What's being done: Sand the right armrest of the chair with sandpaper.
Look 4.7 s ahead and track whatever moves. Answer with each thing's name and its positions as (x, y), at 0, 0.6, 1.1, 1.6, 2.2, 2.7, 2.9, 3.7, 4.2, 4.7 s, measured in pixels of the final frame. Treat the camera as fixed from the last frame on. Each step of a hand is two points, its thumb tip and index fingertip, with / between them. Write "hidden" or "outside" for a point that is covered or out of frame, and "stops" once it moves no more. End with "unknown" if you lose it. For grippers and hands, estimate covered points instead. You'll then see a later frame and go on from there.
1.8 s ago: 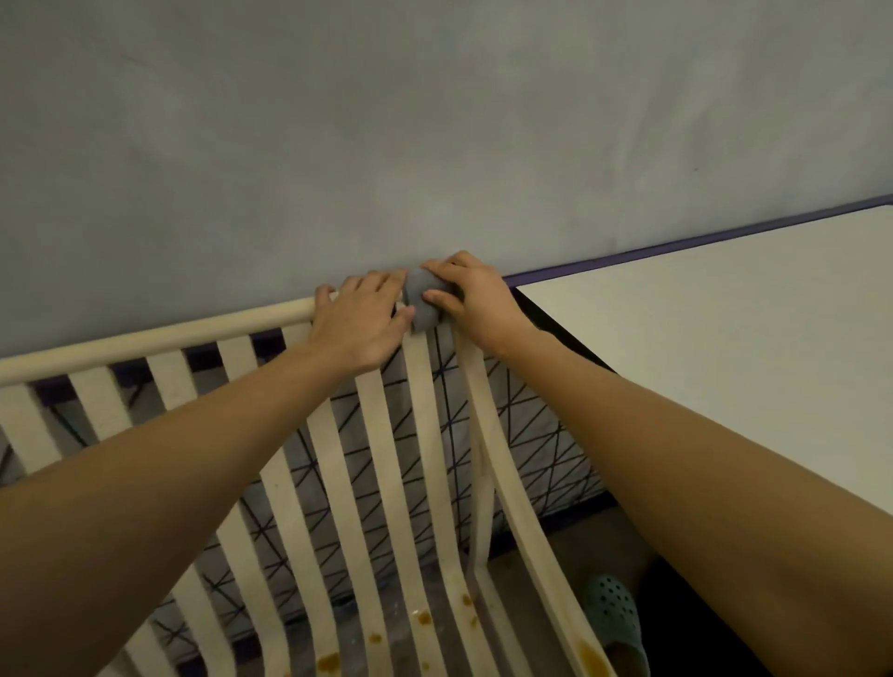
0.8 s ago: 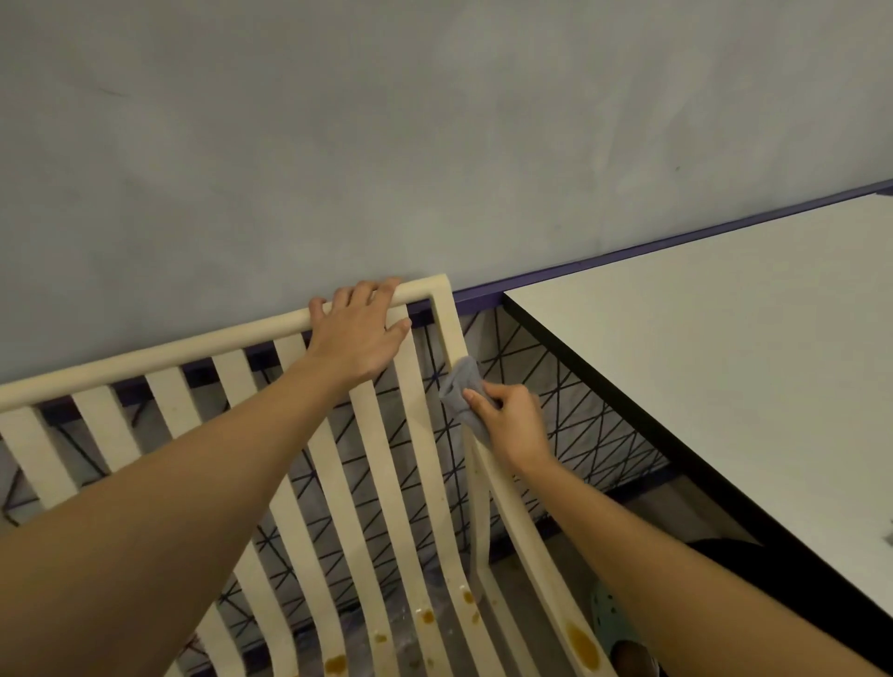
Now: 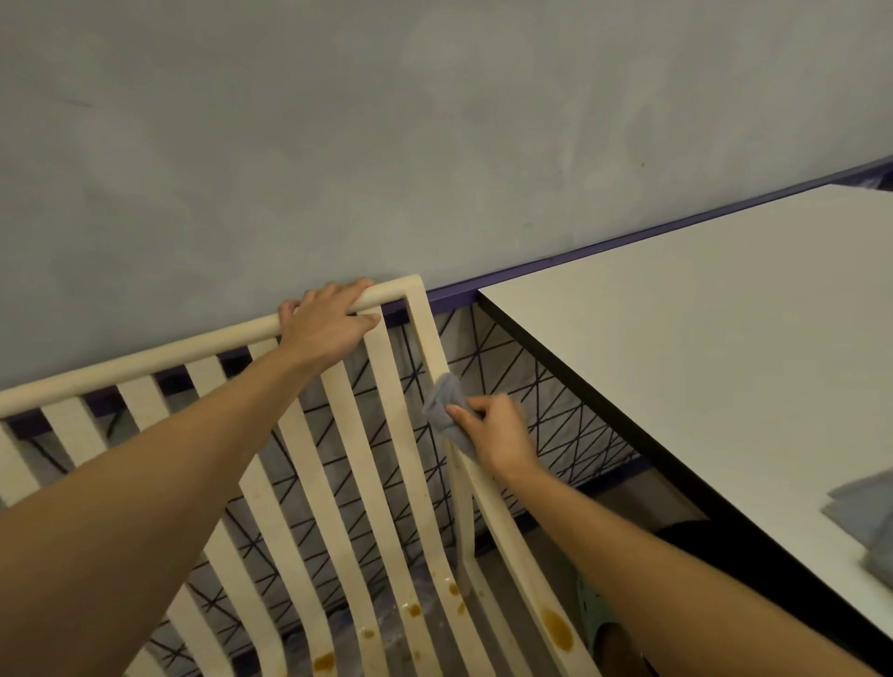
small gray sanding cloth: (448, 409) (442, 393) (431, 357) (466, 450) (464, 451) (449, 421) (460, 454) (453, 458) (474, 514) (498, 556)
left hand: (373, 305)/(373, 278) (372, 318)/(376, 279) (375, 321)/(376, 279) (380, 321)/(368, 278) (383, 326)/(370, 277) (381, 337)/(367, 278) (374, 350)/(363, 279) (462, 587)/(482, 567) outside outside
right hand: (451, 408)/(455, 430) (450, 397)/(446, 413) (438, 357)/(438, 379) (470, 454)/(478, 484) (468, 448)/(476, 475) (457, 423)/(449, 435) (469, 457)/(469, 479) (458, 486)/(469, 418) (489, 552)/(488, 471) (524, 612)/(502, 516)

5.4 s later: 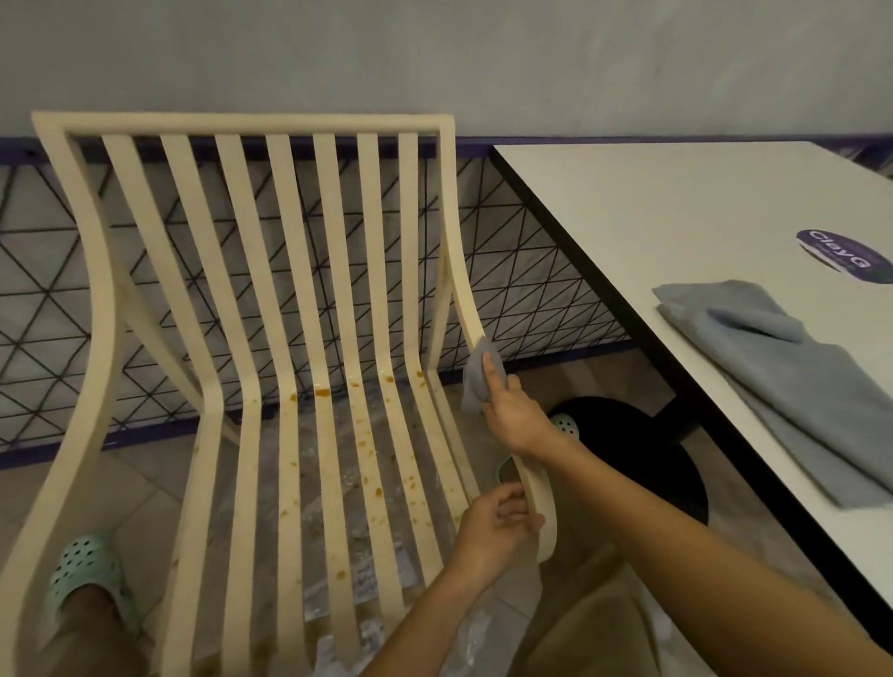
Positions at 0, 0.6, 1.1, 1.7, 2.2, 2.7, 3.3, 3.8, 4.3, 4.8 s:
small gray sanding cloth: (480, 373) (486, 386) (474, 353) (487, 393) (503, 425) (486, 384) (469, 336) (478, 365) (487, 387) (468, 329)
left hand: (544, 525)/(540, 494) (544, 524)/(538, 499) (542, 513)/(535, 496) (539, 517)/(537, 509) (533, 526)/(536, 508) (535, 503)/(534, 507) (543, 485)/(529, 492) (546, 483)/(532, 487) (540, 493)/(532, 483) (545, 486)/(533, 489)
right hand: (483, 402)/(485, 351) (492, 420)/(492, 366) (480, 382)/(483, 332) (493, 424)/(497, 371) (505, 458)/(509, 405) (490, 412)/(493, 360) (473, 371)/(478, 316) (482, 399)/(485, 347) (498, 422)/(495, 367) (470, 366)/(475, 311)

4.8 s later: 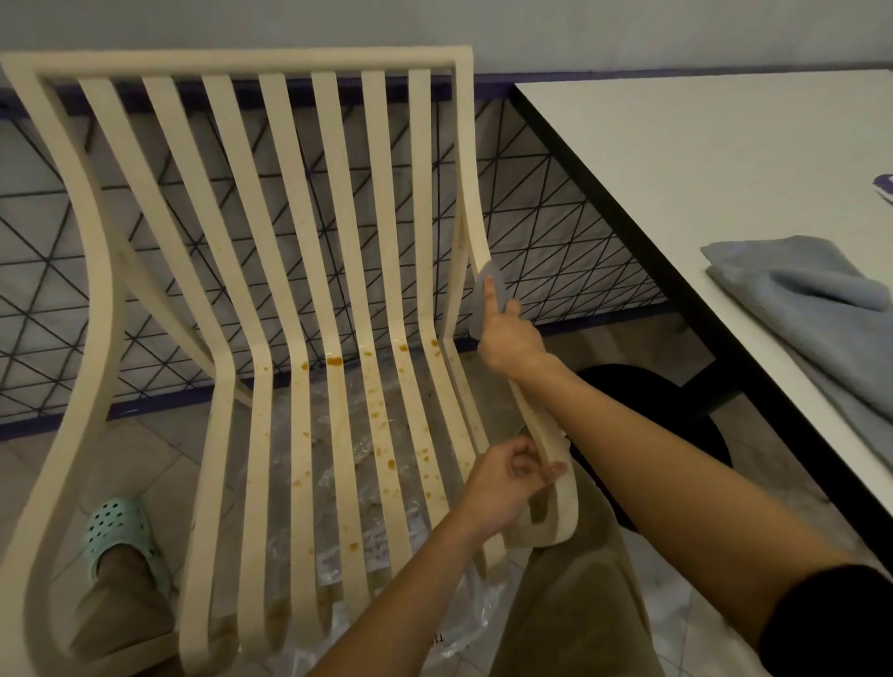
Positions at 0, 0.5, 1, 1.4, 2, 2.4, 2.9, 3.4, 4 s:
small gray sanding cloth: (486, 296) (497, 337) (507, 360) (492, 316) (475, 276) (501, 353) (513, 396) (481, 300) (490, 282)
left hand: (568, 466)/(555, 469) (569, 471)/(557, 466) (555, 472)/(551, 462) (572, 468)/(556, 473) (570, 466)/(555, 470) (567, 463)/(557, 475) (572, 465)/(557, 481) (447, 346)/(455, 349) (445, 285)/(449, 281)
right hand: (487, 336)/(493, 276) (503, 376)/(503, 316) (515, 404)/(513, 341) (498, 357)/(500, 295) (472, 292)/(486, 264) (497, 363)/(500, 335) (510, 402)/(509, 378) (478, 298)/(478, 294) (505, 272)/(483, 275)

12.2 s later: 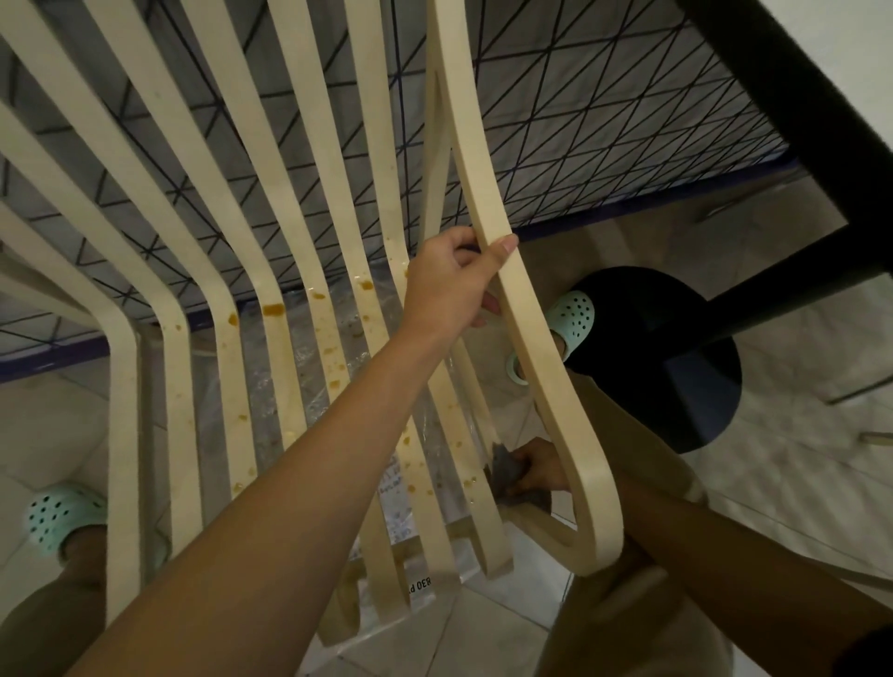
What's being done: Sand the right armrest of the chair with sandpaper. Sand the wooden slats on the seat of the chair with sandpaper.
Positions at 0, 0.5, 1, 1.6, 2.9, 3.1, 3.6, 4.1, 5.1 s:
small gray sanding cloth: hidden hidden (529, 519) (573, 517) (365, 374) (257, 545) (91, 632) outside (160, 638)
left hand: (512, 234)/(502, 241) (510, 236)/(496, 240) (511, 241)/(486, 237) (507, 250)/(481, 239) (244, 538)/(242, 499) (243, 559)/(229, 502) (41, 646)/(0, 605) outside/(24, 656) (86, 669)/(148, 624)

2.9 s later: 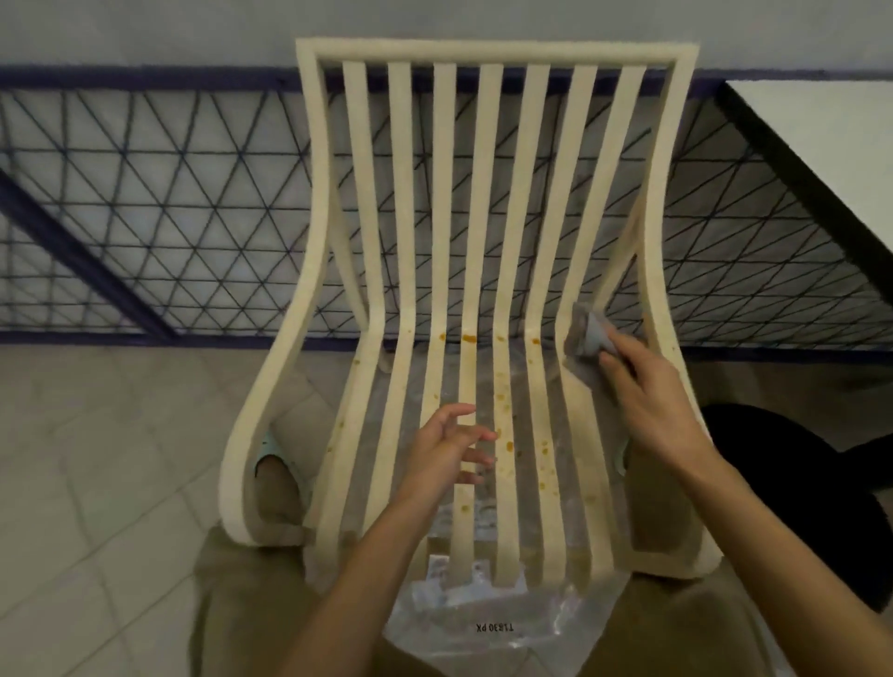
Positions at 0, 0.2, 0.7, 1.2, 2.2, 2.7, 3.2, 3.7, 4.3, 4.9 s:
small gray sanding cloth: (589, 342) (504, 415) (407, 432) (354, 463) (396, 481) (330, 512) (325, 499) (323, 502) (327, 489) (332, 471)
left hand: (480, 423)/(479, 406) (489, 425)/(476, 402) (385, 429)/(367, 407) (358, 459)/(349, 447) (369, 470)/(394, 469) (335, 524)/(331, 499) (333, 536)/(324, 503) (341, 527)/(328, 498) (329, 521)/(322, 498) (336, 519)/(338, 504)
right hand: (602, 350)/(582, 326) (508, 396)/(491, 377) (424, 426)/(414, 398) (436, 465)/(423, 457) (397, 491)/(397, 461) (356, 497)/(326, 490) (351, 496)/(316, 469) (368, 537)/(326, 509) (355, 541)/(329, 500) (364, 506)/(340, 463)

